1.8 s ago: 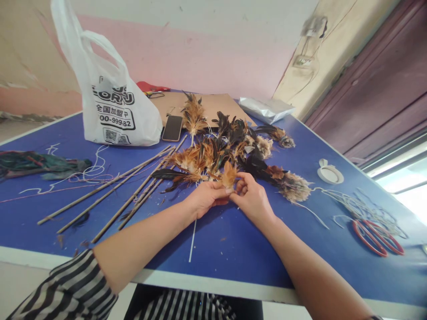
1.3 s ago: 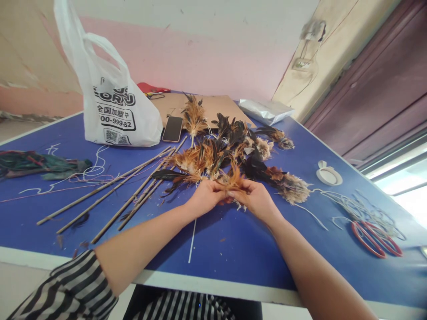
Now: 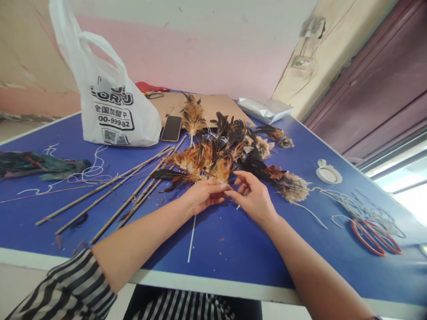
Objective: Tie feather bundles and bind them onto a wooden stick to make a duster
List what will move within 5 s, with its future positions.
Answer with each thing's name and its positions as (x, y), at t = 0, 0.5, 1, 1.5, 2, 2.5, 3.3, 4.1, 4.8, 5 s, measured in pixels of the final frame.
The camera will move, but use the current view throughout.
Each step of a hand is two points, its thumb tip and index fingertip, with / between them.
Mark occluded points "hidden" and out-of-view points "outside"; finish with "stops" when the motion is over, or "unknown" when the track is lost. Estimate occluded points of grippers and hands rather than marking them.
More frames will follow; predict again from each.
small orange-brown feather bundle: (223, 172) (227, 175) (225, 175) (229, 177) (223, 174) (227, 176) (234, 179) (216, 169) (212, 165) (213, 165)
left hand: (229, 187)/(230, 187) (231, 190)/(232, 191) (230, 189)/(231, 189) (233, 191)/(234, 194) (228, 187)/(230, 187) (232, 192)/(232, 193) (231, 193)/(232, 199) (224, 182)/(228, 182) (220, 177)/(222, 179) (221, 178)/(222, 180)
right hand: (228, 192)/(233, 174) (229, 193)/(232, 175) (229, 192)/(233, 177) (231, 184)/(232, 187) (234, 184)/(235, 187) (230, 186)/(231, 189) (229, 186)/(229, 185) (224, 187)/(224, 169) (243, 199)/(247, 205) (247, 198)/(250, 203)

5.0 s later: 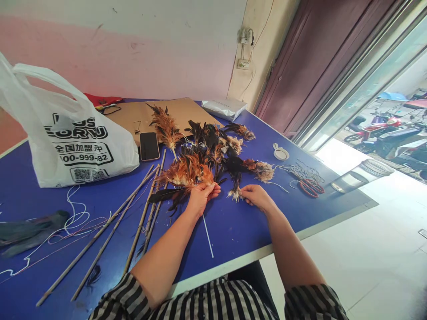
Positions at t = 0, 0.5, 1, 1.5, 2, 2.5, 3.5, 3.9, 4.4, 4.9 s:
small orange-brown feather bundle: (206, 175) (226, 187) (228, 189) (230, 187) (214, 182) (214, 187) (216, 185) stops
long black feather: hidden hidden hidden (242, 178) (232, 170) (218, 174) (223, 167) (217, 169) (220, 169) (224, 168)
left hand: (217, 184)/(217, 185) (235, 200)/(235, 198) (235, 202)/(236, 200) (236, 196)/(239, 197) (223, 191)/(225, 192) (224, 196)/(226, 196) stops
right hand: (238, 192)/(241, 195) (240, 196)/(244, 198) (238, 196)/(243, 198) (245, 194)/(248, 195) (234, 183)/(237, 185) (223, 192)/(226, 195) (223, 192)/(222, 192) (222, 192)/(225, 195) (223, 190)/(226, 192) (223, 192)/(221, 190)

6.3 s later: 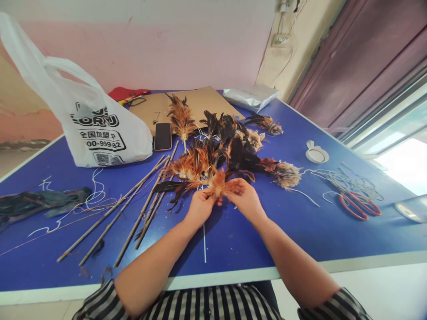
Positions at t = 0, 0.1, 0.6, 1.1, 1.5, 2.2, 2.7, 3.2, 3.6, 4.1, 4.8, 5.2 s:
left hand: (223, 193)/(225, 196) (223, 193)/(226, 194) (224, 197)/(225, 205) (226, 196)/(227, 199) (226, 197)/(227, 197) (225, 194)/(227, 195) (227, 197)/(229, 200) (223, 197)/(228, 204) (224, 197)/(227, 205) (224, 195)/(227, 196) stops
right hand: (224, 194)/(227, 187) (221, 196)/(223, 188) (224, 193)/(222, 195) (224, 193)/(227, 193) (226, 193)/(229, 194) (227, 189)/(230, 192) (227, 191)/(229, 192) (224, 196)/(223, 201) (226, 195)/(222, 195) (226, 192)/(226, 187) (224, 196)/(225, 191) (227, 192)/(229, 194)

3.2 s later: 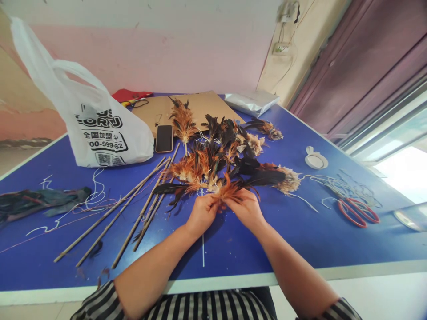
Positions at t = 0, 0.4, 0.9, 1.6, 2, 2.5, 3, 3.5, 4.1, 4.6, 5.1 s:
small orange-brown feather bundle: (228, 191) (226, 191) (218, 185) (220, 185) (221, 186) (212, 180) (210, 179) (215, 183) (224, 188) (233, 193) (236, 192)
left hand: (222, 201)/(228, 207) (223, 201)/(226, 209) (223, 199)/(226, 200) (226, 200)/(228, 202) (226, 199)/(229, 201) (219, 191)/(221, 194) (216, 190)/(218, 192) (222, 197)/(226, 197) (228, 202)/(232, 203) (227, 205)/(233, 209) (226, 204)/(231, 205)
right hand: (224, 199)/(223, 204) (225, 198)/(222, 198) (226, 195)/(226, 191) (224, 199)/(225, 195) (227, 195)/(228, 197) (251, 182)/(253, 181) (255, 204)/(254, 196) (223, 208)/(224, 190) (225, 205)/(225, 201) (226, 203)/(225, 204) (228, 199)/(225, 199)

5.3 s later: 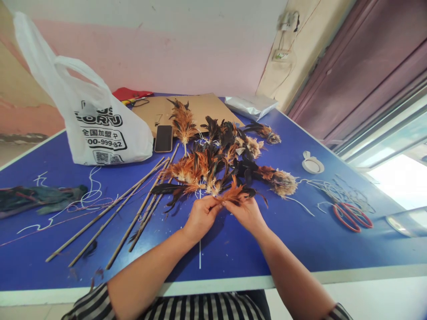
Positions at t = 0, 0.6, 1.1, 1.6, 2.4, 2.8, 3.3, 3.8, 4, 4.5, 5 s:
small orange-brown feather bundle: (233, 194) (210, 174) (214, 183) (217, 183) (221, 188) (222, 189) (220, 188) (219, 188) (219, 188) (226, 192) (228, 203)
left hand: (224, 206)/(229, 206) (212, 189)/(213, 192) (219, 197)/(222, 196) (220, 198)/(223, 196) (222, 201)/(222, 203) (223, 203)/(223, 206) (221, 202)/(223, 205) (222, 203)/(223, 204) (224, 204)/(223, 205) (225, 205)/(225, 211) (228, 212)/(226, 222)
right hand: (223, 202)/(222, 200) (274, 177)/(277, 181) (236, 195)/(238, 198) (233, 196)/(235, 200) (224, 198)/(226, 200) (221, 199)/(224, 201) (222, 198)/(224, 200) (222, 198)/(224, 200) (221, 199)/(225, 201) (220, 201)/(220, 200) (234, 193)/(234, 195)

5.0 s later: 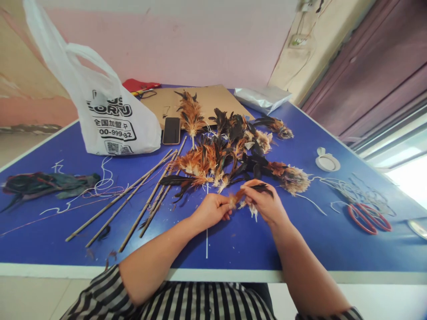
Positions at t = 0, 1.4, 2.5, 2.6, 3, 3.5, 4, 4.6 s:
small orange-brown feather bundle: (237, 197) (223, 179) (243, 188) (242, 190) (229, 184) (226, 181) (235, 193) (232, 185)
short white string: (312, 202) (312, 202) (312, 202) (312, 202) (312, 202) (305, 199) (255, 210) (238, 211)
left hand: (237, 206)/(234, 216) (230, 195)/(232, 197) (238, 204)/(244, 208) (238, 207)/(242, 212) (235, 202)/(235, 202) (233, 199)/(234, 199) (241, 210)/(245, 208) (237, 201)/(239, 198)
right hand: (243, 187)/(244, 189) (228, 197)/(234, 197) (239, 198)/(236, 198) (239, 200)/(236, 200) (260, 198)/(256, 196) (314, 204)/(311, 205) (258, 212)/(258, 214) (239, 206)/(239, 208)

